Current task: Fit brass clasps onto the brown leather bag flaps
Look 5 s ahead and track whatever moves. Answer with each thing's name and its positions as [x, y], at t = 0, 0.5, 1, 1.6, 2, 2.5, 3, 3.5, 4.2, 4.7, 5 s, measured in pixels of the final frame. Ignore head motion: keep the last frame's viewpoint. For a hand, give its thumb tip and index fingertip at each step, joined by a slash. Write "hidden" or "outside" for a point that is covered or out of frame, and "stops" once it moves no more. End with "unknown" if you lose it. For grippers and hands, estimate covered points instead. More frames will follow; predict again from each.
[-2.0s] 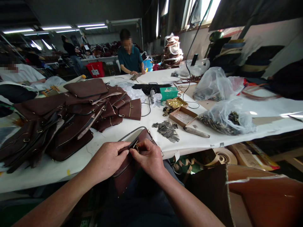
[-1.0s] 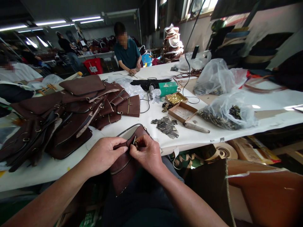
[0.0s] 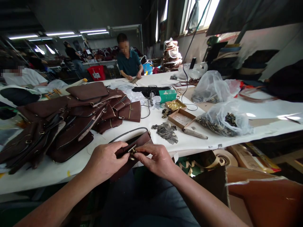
brown leather bag with cream lining: [131, 153] [129, 156] [128, 156] [127, 158] [126, 156] [119, 147] [120, 160] [114, 151] [118, 156] stops
brass clasp: [132, 153] [132, 157] [132, 159] [131, 165] [132, 164] hidden hidden hidden hidden hidden hidden
left hand: [128, 152]/[129, 148] [125, 154]/[131, 152] [125, 157]/[126, 151] [125, 162]/[127, 163] [125, 161]/[129, 160] [116, 157]/[120, 158] [132, 191]/[133, 174] [131, 163]/[134, 161] [132, 172]/[136, 174] [128, 182]/[132, 166] [132, 175]/[136, 164]
right hand: [138, 153]/[133, 151] [133, 156]/[135, 150] [135, 157]/[133, 153] [134, 163]/[131, 158] [137, 159]/[132, 156] [128, 152]/[132, 154] [133, 158]/[134, 160] [136, 159]/[137, 158] [134, 162]/[134, 165] [136, 163]/[139, 163] [137, 162]/[141, 163]

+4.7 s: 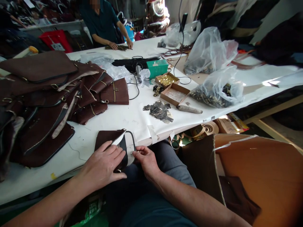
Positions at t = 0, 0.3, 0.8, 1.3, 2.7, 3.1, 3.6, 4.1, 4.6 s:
brown leather bag with cream lining: [112, 145] [110, 147] [110, 149] [108, 148] [106, 149] [108, 149] [106, 149] stops
hand tool with wrapped grey handle: [190, 110] [190, 110] [190, 110] [190, 110] [190, 110] [186, 109] [154, 124] [131, 133] [130, 141]
left hand: [128, 172]/[128, 156] [130, 164]/[133, 152] stops
right hand: [133, 152]/[136, 150] [134, 151]/[138, 150] [151, 129]/[150, 129] [147, 107]/[149, 106] [132, 148]/[129, 149] [178, 111]/[181, 107] [154, 113]/[148, 115] [115, 128]/[125, 134] [113, 138]/[123, 144]

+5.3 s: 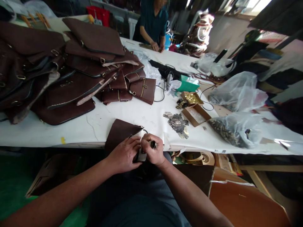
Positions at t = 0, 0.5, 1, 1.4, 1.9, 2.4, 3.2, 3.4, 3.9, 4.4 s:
brown leather bag with cream lining: [122, 136] [127, 141] [164, 177] [154, 159] [155, 151] [155, 153] [157, 155] [157, 154] [155, 150] [154, 152]
small metal backing plate: [146, 150] [147, 150] [144, 148] [142, 148] [139, 147] stops
hand tool with wrapped grey handle: [151, 145] [155, 157] [148, 153] [148, 118] [152, 110] stops
left hand: [141, 159]/[145, 146] [147, 168]/[149, 156] [147, 167]/[147, 160] [144, 153]/[139, 153] [144, 149]/[139, 149] [142, 148]/[139, 148] [146, 149]/[146, 135] stops
right hand: [144, 139]/[148, 147] [148, 158]/[149, 160] [159, 164]/[155, 159] [142, 122]/[146, 118] [152, 149]/[147, 140] [150, 147]/[143, 138] [147, 145]/[145, 131] [163, 121]/[162, 118] [169, 113]/[170, 112] [166, 112]/[168, 107]

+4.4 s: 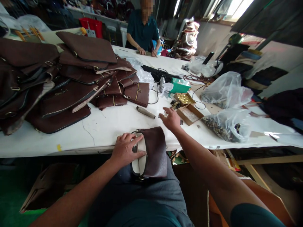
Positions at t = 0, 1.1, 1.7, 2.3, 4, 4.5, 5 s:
brown leather bag with cream lining: [150, 153] [147, 153] [147, 152] [149, 153] [144, 182] [152, 169] [147, 170]
small metal backing plate: [135, 149] [133, 149] [134, 150] [133, 150] [144, 172] [149, 162] [147, 155]
hand tool with wrapped grey handle: [146, 112] [144, 133] [144, 131] [141, 135] [157, 125] stops
left hand: [144, 151]/[142, 135] [137, 152]/[128, 141] [144, 151]/[142, 151] [144, 150]/[140, 154] [143, 172]/[140, 172] [146, 167]/[151, 154] [145, 161]/[149, 156]
right hand: [160, 113]/[161, 108] [142, 123]/[143, 127] [139, 122]/[141, 131] [133, 128]/[137, 136] [186, 153]/[181, 155] unknown

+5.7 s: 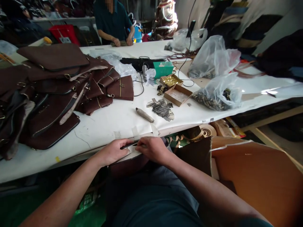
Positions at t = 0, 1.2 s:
left hand: [129, 152]/[136, 142] [137, 149]/[135, 149]

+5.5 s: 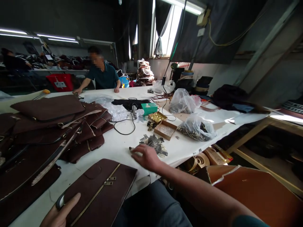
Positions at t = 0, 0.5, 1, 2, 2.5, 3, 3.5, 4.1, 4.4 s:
brown leather bag with brass zipper: hidden [108, 184] [116, 179] stops
brass clasp: hidden [148, 125] [136, 135] [113, 191] [114, 193] [119, 194] [110, 192] [110, 189] [112, 189]
right hand: [132, 157]/[132, 154] [147, 130]/[147, 127] [137, 138]/[135, 136] [119, 197]/[117, 190] [122, 203]/[122, 192] [125, 189]/[121, 186] [118, 213]/[119, 195] [123, 198]/[124, 195] [116, 207]/[118, 196]

